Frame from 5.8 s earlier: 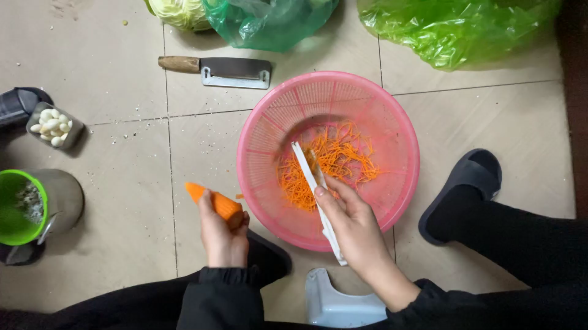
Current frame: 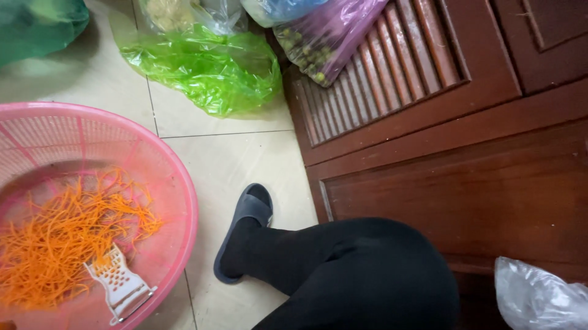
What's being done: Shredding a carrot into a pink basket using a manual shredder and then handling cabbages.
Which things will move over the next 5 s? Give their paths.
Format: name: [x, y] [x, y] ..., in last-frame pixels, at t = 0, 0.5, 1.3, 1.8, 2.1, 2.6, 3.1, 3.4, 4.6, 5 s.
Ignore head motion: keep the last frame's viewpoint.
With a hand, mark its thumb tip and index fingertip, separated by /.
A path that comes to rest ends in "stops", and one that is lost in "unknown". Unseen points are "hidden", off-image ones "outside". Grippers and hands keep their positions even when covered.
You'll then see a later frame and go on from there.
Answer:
peeled orange carrot: hidden hidden outside outside [2, 308] outside [27, 278] [99, 283] [99, 296] [18, 289]
white plastic hand shredder: [119, 282] [119, 282] [119, 282] [119, 282] [119, 282] [111, 266] [107, 268] [77, 248] [69, 264] [15, 300]

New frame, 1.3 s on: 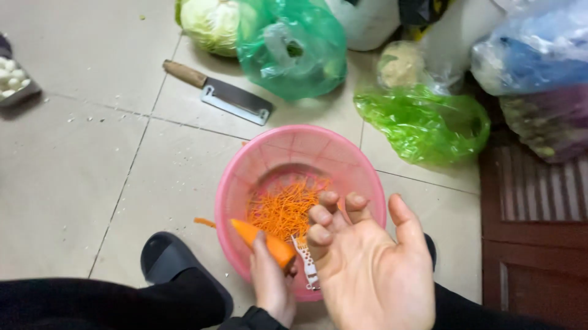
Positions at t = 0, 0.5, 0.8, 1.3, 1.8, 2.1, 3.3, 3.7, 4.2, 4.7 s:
peeled orange carrot: [263, 243] [278, 243] [276, 240] [275, 236] [299, 230] [334, 255] [326, 265] [291, 234] [240, 219] [325, 272]
white plastic hand shredder: [308, 261] [308, 261] [308, 261] [308, 246] [342, 248] [339, 226] [333, 233] [307, 241] [297, 269] [334, 237]
left hand: [257, 237]/[274, 240] [271, 236]/[287, 238] [273, 235]/[267, 248] [265, 231]/[267, 227] [286, 229]/[290, 219] [323, 247]/[327, 232] [316, 253]/[315, 237] [284, 237]/[283, 224] [228, 218]/[246, 212] [316, 259]/[315, 244]
right hand: [394, 198]/[366, 205] [251, 256]/[200, 304] unknown

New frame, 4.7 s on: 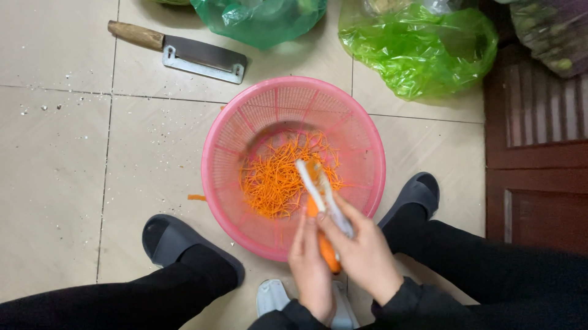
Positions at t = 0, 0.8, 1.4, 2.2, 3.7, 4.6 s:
peeled orange carrot: [322, 237] [222, 199] [318, 222] [232, 186] [231, 188] [309, 235]
white plastic hand shredder: [325, 204] [292, 241] [327, 196] [291, 218] [285, 226] [320, 203]
left hand: [311, 226]/[308, 209] [206, 203]/[204, 186] [308, 221]/[303, 203] [212, 188]/[217, 172] [203, 193]/[208, 172] [294, 231]/[296, 208]
right hand: [324, 223]/[333, 200] [298, 273]/[298, 233] [326, 215]/[331, 189] [296, 248]/[305, 212] [287, 271]/[292, 224] [317, 230]/[321, 196]

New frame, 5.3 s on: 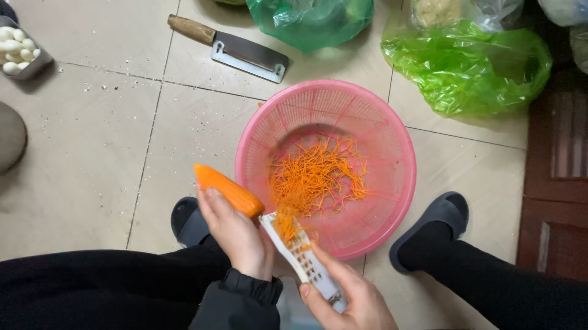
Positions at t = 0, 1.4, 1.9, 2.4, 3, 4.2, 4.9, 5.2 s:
peeled orange carrot: [228, 192] [240, 192] [317, 203] [356, 234] [262, 195] [245, 200] [315, 211] [238, 192]
white plastic hand shredder: [302, 260] [318, 254] [345, 223] [367, 204] [327, 236] [317, 246] [337, 226] [311, 253]
left hand: [218, 196]/[212, 179] [222, 195]/[216, 179] [296, 197]/[307, 181] [347, 222]/[347, 200] [246, 189]/[251, 175] [229, 195]/[234, 181] [309, 211]/[303, 193] [230, 191]/[235, 179]
right hand: [312, 295]/[315, 251] [319, 287]/[326, 249] [342, 240]/[350, 215] [370, 219]/[370, 199] [327, 260]/[330, 227] [318, 272]/[324, 241] [335, 249]/[337, 221] [314, 282]/[317, 243]

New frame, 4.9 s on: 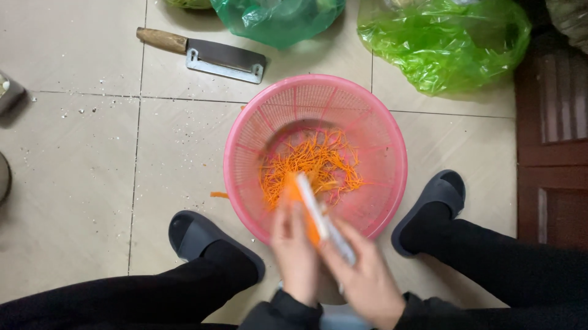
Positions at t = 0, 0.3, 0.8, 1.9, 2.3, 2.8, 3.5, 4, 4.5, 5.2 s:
peeled orange carrot: [301, 209] [221, 200] [310, 207] [328, 216] [272, 197] [283, 199] [256, 191] [269, 188] [304, 197] [322, 215]
white plastic hand shredder: [324, 222] [301, 252] [335, 221] [342, 209] [312, 235] [320, 223] [309, 241] [327, 224] [341, 211] [340, 205]
left hand: [295, 210]/[288, 192] [211, 201]/[217, 188] [295, 202]/[297, 183] [313, 208]/[325, 195] [267, 205]/[281, 197] [262, 197]/[282, 193] [242, 198]/[248, 174] [246, 190]/[264, 174] [284, 191]/[309, 189] [304, 208]/[304, 190]
right hand: [324, 246]/[324, 216] [307, 281]/[307, 241] [336, 235]/[337, 208] [343, 224]/[347, 200] [317, 259]/[321, 221] [320, 247]/[326, 214] [313, 272]/[316, 230] [326, 246]/[329, 212] [338, 235]/[345, 199] [332, 239]/[339, 201]

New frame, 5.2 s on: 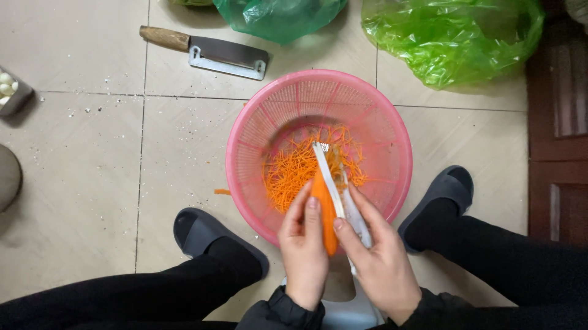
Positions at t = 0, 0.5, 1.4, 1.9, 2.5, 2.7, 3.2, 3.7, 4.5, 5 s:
peeled orange carrot: [324, 211] [334, 217] [334, 210] [289, 190] [289, 188] [314, 194] [326, 199] [294, 188] [294, 185] [273, 178]
white plastic hand shredder: [342, 201] [348, 193] [340, 190] [320, 211] [323, 205] [330, 194] [334, 185] [313, 187] [315, 183] [314, 194]
left hand: [306, 204]/[305, 185] [317, 208]/[315, 189] [317, 201]/[317, 187] [283, 187]/[288, 182] [284, 183]/[293, 188] [303, 182]/[308, 186] [307, 182]/[312, 190] [287, 177]/[287, 183] [291, 173]/[297, 178] [271, 169]/[272, 173]
right hand: [334, 235]/[341, 196] [345, 221]/[352, 190] [341, 206]/[341, 189] [329, 218]/[325, 209] [326, 210]/[328, 205] [330, 195]/[330, 210] [331, 191]/[329, 190] [314, 198]/[318, 192] [319, 189]/[317, 188] [319, 199]/[318, 197]

